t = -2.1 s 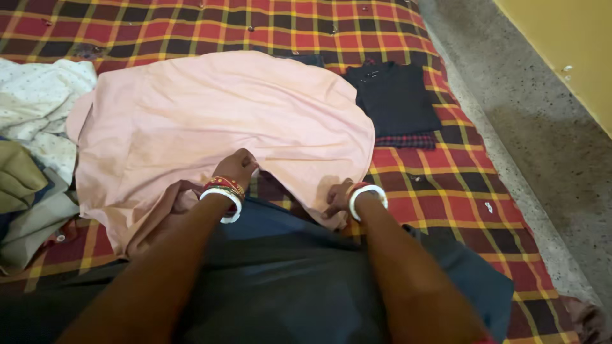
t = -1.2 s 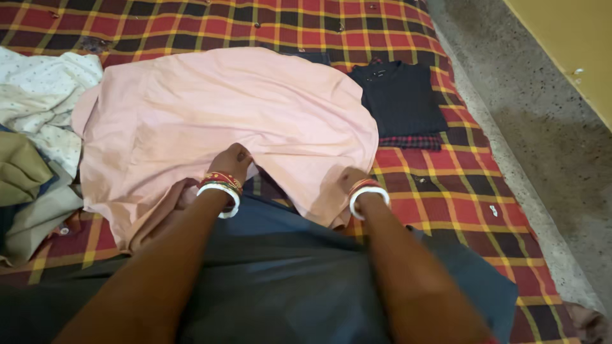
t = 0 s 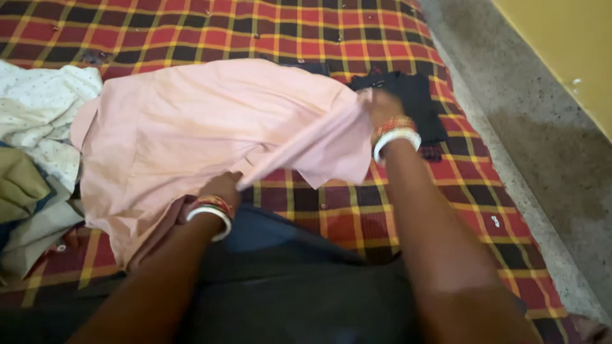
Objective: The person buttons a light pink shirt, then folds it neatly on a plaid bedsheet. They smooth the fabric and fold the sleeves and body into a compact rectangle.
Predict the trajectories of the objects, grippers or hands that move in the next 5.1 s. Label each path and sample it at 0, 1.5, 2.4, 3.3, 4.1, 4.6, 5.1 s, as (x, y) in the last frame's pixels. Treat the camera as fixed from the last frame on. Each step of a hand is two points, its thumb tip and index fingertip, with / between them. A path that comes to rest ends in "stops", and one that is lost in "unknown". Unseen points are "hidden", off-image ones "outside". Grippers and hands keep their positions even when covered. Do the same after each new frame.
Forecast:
light pink shirt: (222, 132) (267, 152) (256, 148) (251, 138) (256, 140) (266, 143) (257, 140)
left hand: (238, 184)/(243, 168) (154, 198)/(150, 199) (172, 172)/(171, 172) (207, 177)/(203, 157) (180, 178)/(170, 171) (174, 178)/(161, 174) (151, 150)/(144, 148)
right hand: (368, 104)/(365, 101) (226, 209)/(229, 192) (232, 149)/(227, 121) (246, 125)/(260, 110) (191, 110)/(206, 79) (287, 190)/(288, 175) (362, 184)/(365, 170)

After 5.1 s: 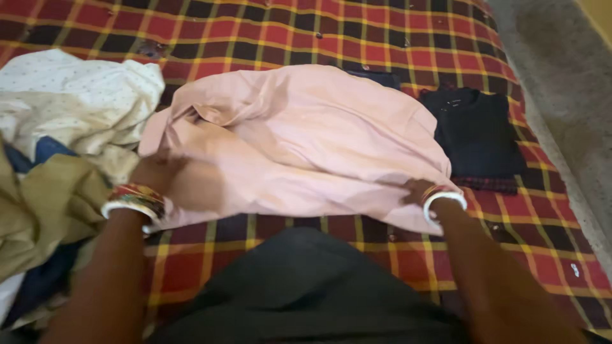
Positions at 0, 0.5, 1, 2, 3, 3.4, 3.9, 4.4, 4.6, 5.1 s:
light pink shirt: (296, 150) (286, 139) (290, 148) (288, 156) (312, 160) (298, 159) (304, 156) (299, 168) (302, 159) (301, 157)
left hand: (188, 159)/(179, 153) (221, 181)/(201, 151) (199, 203)/(208, 187) (246, 223)/(250, 194) (203, 205)/(181, 178) (203, 189)/(190, 183) (186, 179)/(181, 179) (190, 191)/(195, 188) (195, 192)/(198, 192) (183, 206)/(188, 193)
right hand: (402, 202)/(405, 187) (434, 175)/(443, 172) (426, 192)/(436, 200) (439, 177)/(444, 175) (288, 117)/(304, 100) (381, 96)/(389, 85) (450, 73)/(433, 78) (436, 137)/(435, 149) (458, 144)/(450, 148) (445, 183)/(438, 181)

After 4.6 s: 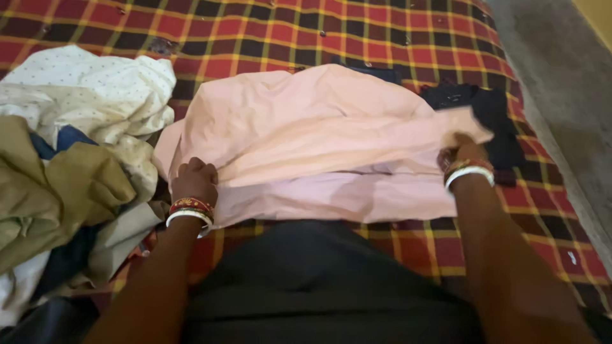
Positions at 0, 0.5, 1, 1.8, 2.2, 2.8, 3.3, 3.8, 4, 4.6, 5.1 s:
light pink shirt: (311, 150) (309, 149) (306, 151) (309, 155) (310, 177) (306, 183) (310, 188) (317, 196) (317, 199) (310, 204) (316, 201)
left hand: (209, 181)/(212, 182) (197, 195)/(202, 182) (192, 199)/(196, 192) (152, 185)/(149, 174) (141, 201)/(120, 195) (231, 199)/(219, 182) (238, 119)/(210, 92) (209, 162)/(211, 149) (229, 178)/(236, 160) (260, 131)/(263, 127) (220, 121)/(217, 115)
right hand: (461, 136)/(453, 140) (448, 175)/(442, 174) (430, 189)/(425, 198) (467, 173)/(464, 180) (463, 192)/(464, 202) (337, 190)/(342, 173) (314, 121)/(318, 100) (296, 144)/(302, 129) (296, 114)/(291, 133) (281, 160)/(284, 145) (339, 159)/(340, 146)

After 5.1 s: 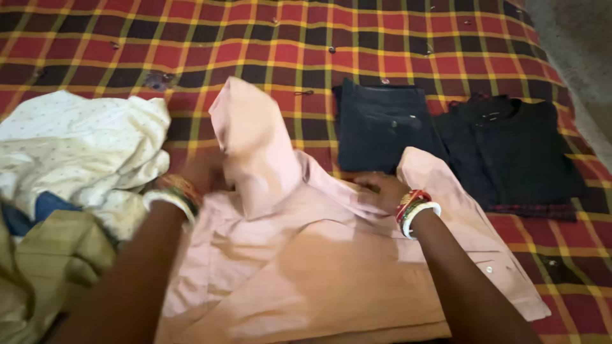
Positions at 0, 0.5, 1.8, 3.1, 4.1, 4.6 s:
light pink shirt: (330, 247) (313, 217) (287, 256) (318, 255) (325, 266) (328, 261)
left hand: (217, 162)/(214, 154) (160, 77)/(159, 74) (267, 203)/(259, 182) (225, 188)/(193, 173) (246, 252)/(257, 223) (194, 239)/(194, 235)
right hand: (354, 197)/(354, 178) (439, 157)/(442, 140) (443, 198)/(450, 202) (331, 226)/(336, 199) (309, 175)/(303, 167) (395, 127)/(400, 115)

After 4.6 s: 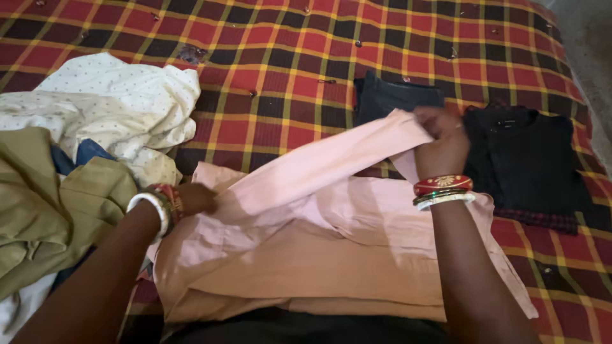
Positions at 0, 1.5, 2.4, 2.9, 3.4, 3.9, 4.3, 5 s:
light pink shirt: (335, 244) (318, 231) (310, 233) (309, 232) (304, 241) (302, 226) (296, 209) (318, 214)
left hand: (208, 212)/(208, 209) (294, 229)/(292, 221) (301, 215)/(295, 198) (223, 179)/(215, 178) (228, 186)/(222, 170) (193, 150)/(182, 142) (250, 186)/(250, 164) (260, 207)/(242, 165)
right hand: (414, 123)/(421, 113) (463, 147)/(459, 136) (421, 223)/(416, 207) (477, 196)/(486, 175) (462, 198)/(459, 173) (478, 181)/(480, 172) (449, 175)/(464, 164) (389, 195)/(402, 174)

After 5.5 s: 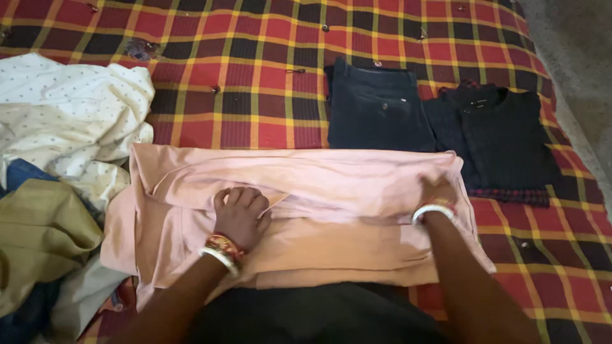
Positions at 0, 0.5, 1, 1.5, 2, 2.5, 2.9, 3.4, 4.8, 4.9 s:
light pink shirt: (296, 218) (295, 218) (298, 221) (306, 225) (312, 225) (314, 227) (315, 226) (299, 223) (286, 186) (288, 187)
left hand: (269, 214)/(264, 205) (242, 232)/(244, 216) (181, 188)/(182, 173) (169, 166)/(159, 158) (175, 176)/(171, 167) (176, 175)/(171, 168) (185, 164)/(171, 145) (145, 159)/(128, 162) (96, 161)/(73, 145) (98, 172)/(73, 153)
right hand: (421, 172)/(441, 176) (458, 152)/(464, 159) (441, 171)/(449, 179) (454, 164)/(467, 168) (247, 242)/(247, 229) (246, 260)/(246, 243) (292, 234)/(285, 207) (359, 178)/(367, 161) (250, 244)/(248, 207) (251, 243)/(250, 207)

